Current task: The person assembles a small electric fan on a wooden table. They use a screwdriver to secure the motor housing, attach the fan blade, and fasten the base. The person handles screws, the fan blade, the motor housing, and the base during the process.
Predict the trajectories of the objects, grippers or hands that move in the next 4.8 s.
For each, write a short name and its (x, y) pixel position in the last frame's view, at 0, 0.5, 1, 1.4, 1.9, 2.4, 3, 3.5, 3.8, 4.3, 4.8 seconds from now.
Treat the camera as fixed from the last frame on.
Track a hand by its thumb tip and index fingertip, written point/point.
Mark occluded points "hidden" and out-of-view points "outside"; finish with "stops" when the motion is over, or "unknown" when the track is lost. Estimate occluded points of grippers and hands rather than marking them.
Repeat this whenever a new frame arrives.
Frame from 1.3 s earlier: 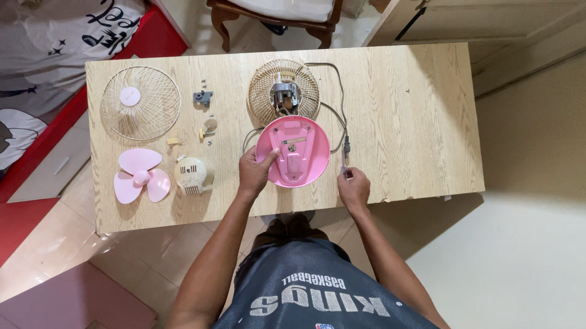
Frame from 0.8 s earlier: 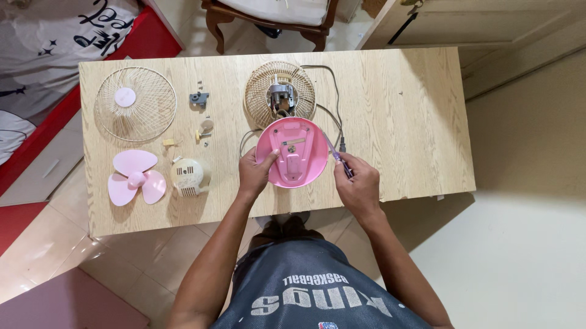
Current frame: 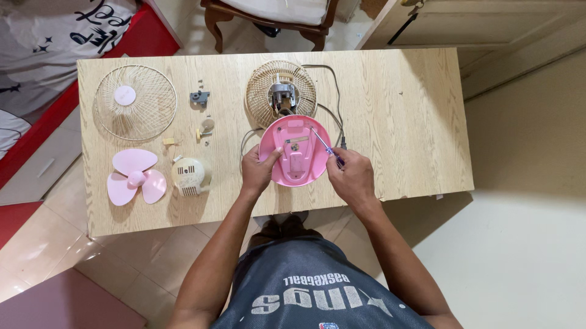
purple-handled screwdriver: (329, 150) (326, 143) (324, 135) stops
right hand: (332, 156)/(333, 149) (330, 146)/(331, 155) (327, 139)/(333, 143) (321, 132)/(328, 138) (324, 136)/(332, 136) (324, 139)/(332, 138) (323, 136)/(328, 134) (323, 136)/(325, 135) (323, 130)/(330, 138) stops

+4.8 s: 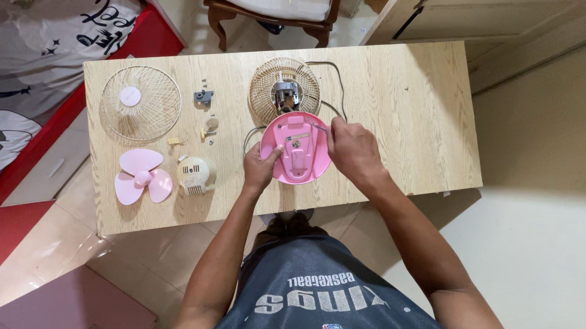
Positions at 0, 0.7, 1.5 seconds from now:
right hand: (329, 130)/(336, 135) (327, 133)/(332, 136) (331, 138)/(323, 131)

